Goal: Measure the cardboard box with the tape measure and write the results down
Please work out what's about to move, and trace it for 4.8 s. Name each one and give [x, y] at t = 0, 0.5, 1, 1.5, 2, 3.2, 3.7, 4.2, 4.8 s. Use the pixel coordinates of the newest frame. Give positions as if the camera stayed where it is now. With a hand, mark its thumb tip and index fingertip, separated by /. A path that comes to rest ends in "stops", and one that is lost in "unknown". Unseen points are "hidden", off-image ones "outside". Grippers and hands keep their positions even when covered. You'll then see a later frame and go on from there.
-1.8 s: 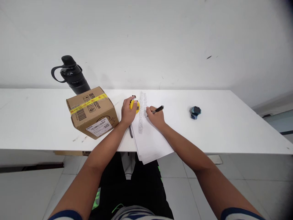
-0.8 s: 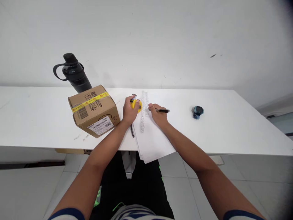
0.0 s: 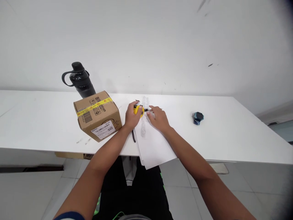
yellow tape measure: [139, 110] [139, 112] [140, 111] [141, 112] [143, 114] [74, 119] [90, 114] [121, 111] [136, 115]
left hand: [140, 107]/[138, 102] [141, 109]/[140, 104] [140, 108]/[141, 103] [140, 109]/[142, 106] [142, 112]/[144, 109] [88, 126]/[80, 118] [87, 125]/[84, 114] [88, 122]/[87, 111] [86, 121]/[86, 110]
right hand: [149, 113]/[149, 106] [144, 115]/[144, 110] [142, 117]/[142, 110] [141, 118]/[142, 111] [141, 118]/[141, 112] [72, 119]/[63, 102] [87, 118]/[77, 97] [123, 117]/[117, 99] [137, 121]/[131, 99]

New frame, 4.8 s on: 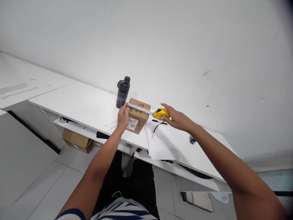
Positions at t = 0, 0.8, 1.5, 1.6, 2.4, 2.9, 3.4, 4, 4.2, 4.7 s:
yellow tape measure: [161, 114] [140, 93] [135, 100] [137, 102] [136, 104] [137, 94] [121, 105] [121, 107] [119, 108] [121, 109]
small cardboard box with yellow tape: [137, 117] [135, 118] [136, 122] [136, 122] [136, 122] [126, 120] [123, 126] [130, 123] stops
left hand: [127, 108]/[127, 102] [128, 113]/[121, 106] [127, 106]/[130, 103] [127, 105]/[131, 103] [125, 106]/[128, 103] [111, 109]/[112, 107] [105, 107]/[113, 108] [123, 117]/[115, 107] [125, 116]/[118, 109] [126, 117]/[125, 109]
right hand: [162, 117]/[161, 105] [139, 93]/[143, 79] [133, 101]/[137, 83] [137, 105]/[139, 87] [134, 106]/[137, 93] [138, 92]/[144, 86] [120, 102]/[125, 99] [120, 106]/[123, 96] [117, 111]/[115, 102] [121, 112]/[116, 105]

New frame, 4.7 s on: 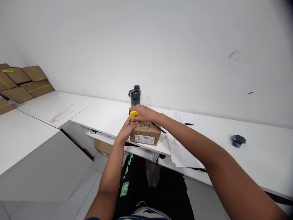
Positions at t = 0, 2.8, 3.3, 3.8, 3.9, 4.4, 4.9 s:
yellow tape measure: [134, 116] [135, 115] [152, 115] [182, 123] [178, 119] [173, 117] [171, 115]
black pen: [187, 124] [187, 124] [187, 124] [187, 124] [187, 124] [184, 118] [200, 127]
right hand: [133, 118]/[129, 113] [134, 119]/[130, 110] [147, 118]/[151, 104] [192, 118]/[198, 112] [192, 121]/[193, 116] [191, 121]/[189, 121] [187, 118]/[183, 123]

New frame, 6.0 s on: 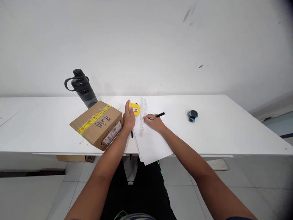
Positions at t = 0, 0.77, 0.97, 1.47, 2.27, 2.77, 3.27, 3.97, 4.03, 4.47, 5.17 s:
black pen: [157, 116] [158, 116] [158, 116] [158, 116] [157, 116] [159, 115] [158, 115] [158, 115] [157, 117] [158, 117] [149, 111]
right hand: [144, 118]/[146, 122] [144, 117]/[147, 122] [144, 118]/[148, 123] [144, 117]/[149, 123] [144, 117]/[150, 122] [146, 117]/[149, 122] [146, 117]/[151, 122] [146, 117]/[152, 122] [145, 117]/[151, 122] [148, 113]/[149, 116] [153, 112]/[154, 107]

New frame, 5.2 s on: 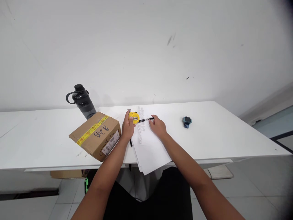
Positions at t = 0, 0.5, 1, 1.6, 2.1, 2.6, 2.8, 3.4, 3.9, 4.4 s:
yellow tape measure: [134, 118] [144, 124] [145, 126] [156, 114] [87, 137] [89, 137] [118, 137] [104, 138] [90, 121] [87, 126]
small cardboard box with yellow tape: [96, 136] [96, 136] [96, 136] [105, 146] [103, 161] [95, 162] stops
left hand: [131, 116]/[129, 111] [141, 127]/[141, 118] [146, 134]/[142, 123] [93, 149]/[80, 142] [88, 151]/[93, 134] [85, 149]/[88, 134] [86, 146]/[89, 134] [84, 145]/[83, 133] [74, 136]/[62, 130] [84, 132]/[86, 122]
right hand: [151, 121]/[151, 116] [141, 130]/[142, 120] [142, 133]/[146, 125] [150, 119]/[161, 115] [84, 144]/[84, 130] [85, 147]/[84, 132] [114, 148]/[112, 132] [97, 149]/[96, 132] [84, 126]/[93, 108] [84, 130]/[82, 117]

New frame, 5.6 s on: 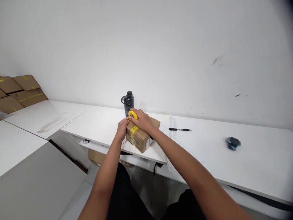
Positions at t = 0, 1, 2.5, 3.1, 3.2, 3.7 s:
yellow tape measure: [133, 116] [147, 123] [161, 134] [161, 138] [161, 139] [158, 141]
right hand: [132, 117]/[130, 109] [144, 126]/[143, 118] [160, 136]/[159, 127] [159, 142]/[161, 134] [158, 144]/[162, 137] [157, 148]/[163, 141]

